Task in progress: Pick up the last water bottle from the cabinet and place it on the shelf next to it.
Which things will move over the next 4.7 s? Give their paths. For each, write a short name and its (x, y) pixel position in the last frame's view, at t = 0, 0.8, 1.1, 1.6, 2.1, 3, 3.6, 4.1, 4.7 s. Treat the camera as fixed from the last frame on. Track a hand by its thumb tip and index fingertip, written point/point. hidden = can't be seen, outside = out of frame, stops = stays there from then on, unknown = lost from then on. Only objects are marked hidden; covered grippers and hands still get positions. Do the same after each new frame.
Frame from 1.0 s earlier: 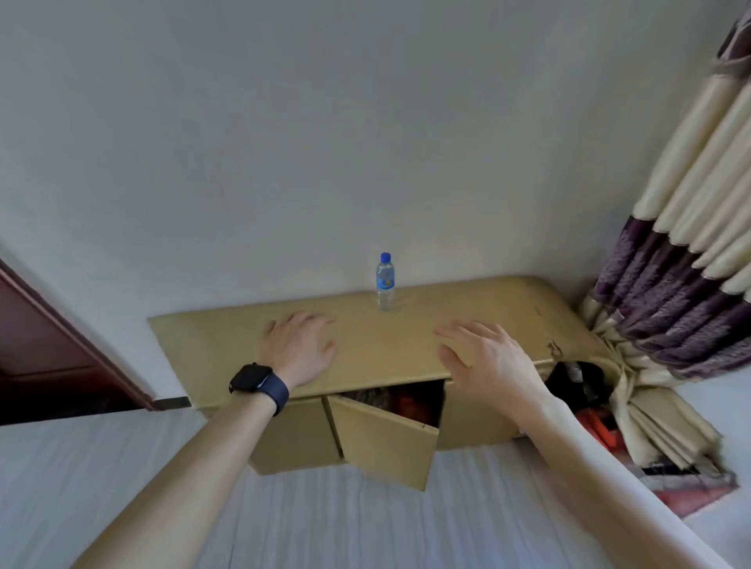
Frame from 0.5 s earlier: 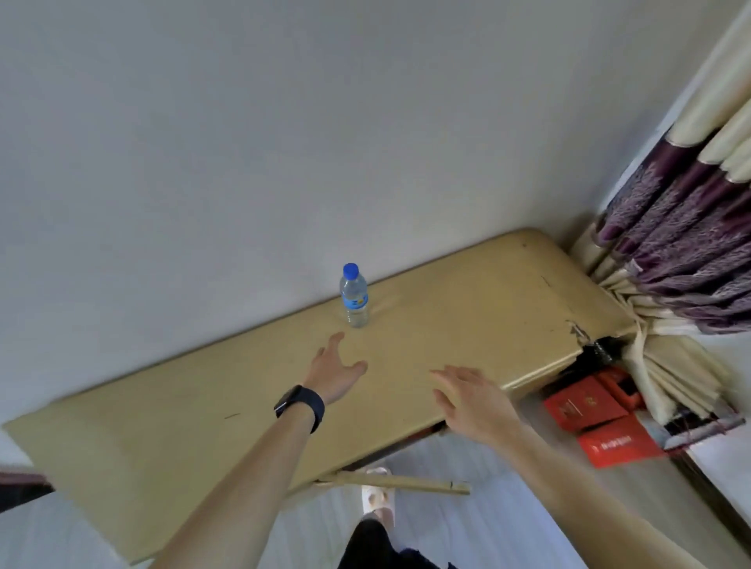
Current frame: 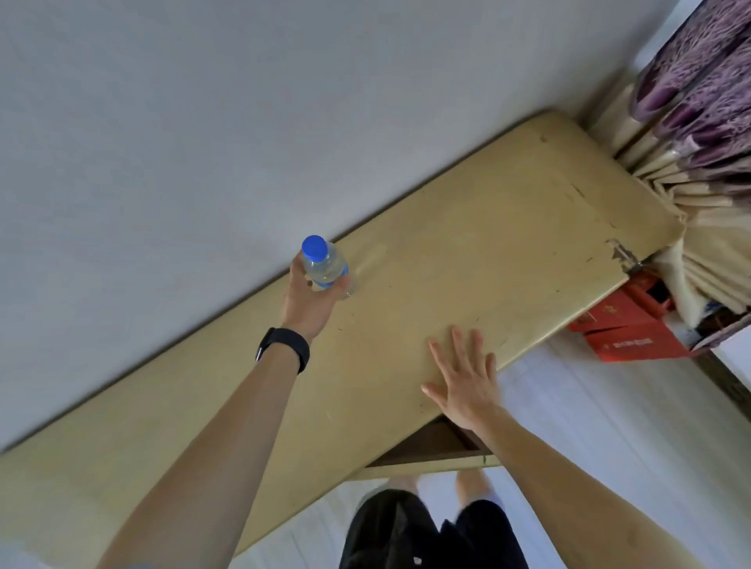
clear water bottle with blue cap and blue label: (326, 269) (585, 496) outside hidden hidden hidden hidden hidden hidden
left hand: (351, 276)/(318, 252) (644, 527)/(624, 473) outside unknown
right hand: (423, 383)/(436, 336) outside/(704, 470) outside unknown

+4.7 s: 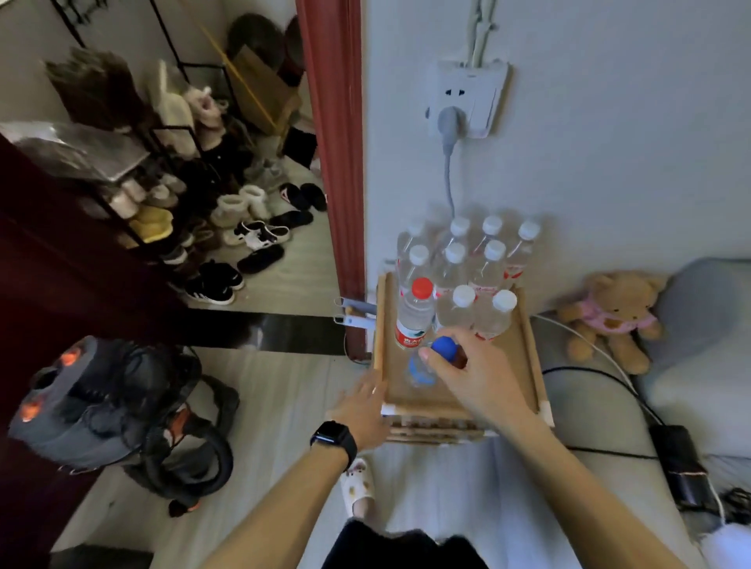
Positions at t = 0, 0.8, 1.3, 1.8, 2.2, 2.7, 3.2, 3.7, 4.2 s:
clear water bottle with blue cap and blue label: (427, 364) (422, 358) (424, 353) (414, 348) stops
left hand: (389, 417)/(383, 378) (433, 382)/(414, 353) (444, 372)/(417, 342) (440, 374)/(405, 346) (441, 364)/(409, 333) (430, 365)/(406, 346) (433, 364)/(405, 334) (438, 361)/(406, 334) (441, 369)/(406, 332)
right hand: (423, 353)/(436, 347) (456, 404)/(470, 383) (459, 442)/(473, 392) (461, 443)/(472, 393) (465, 427)/(469, 392) (465, 425)/(469, 392) (464, 428)/(469, 391) (461, 432)/(468, 392) (462, 438)/(469, 392)

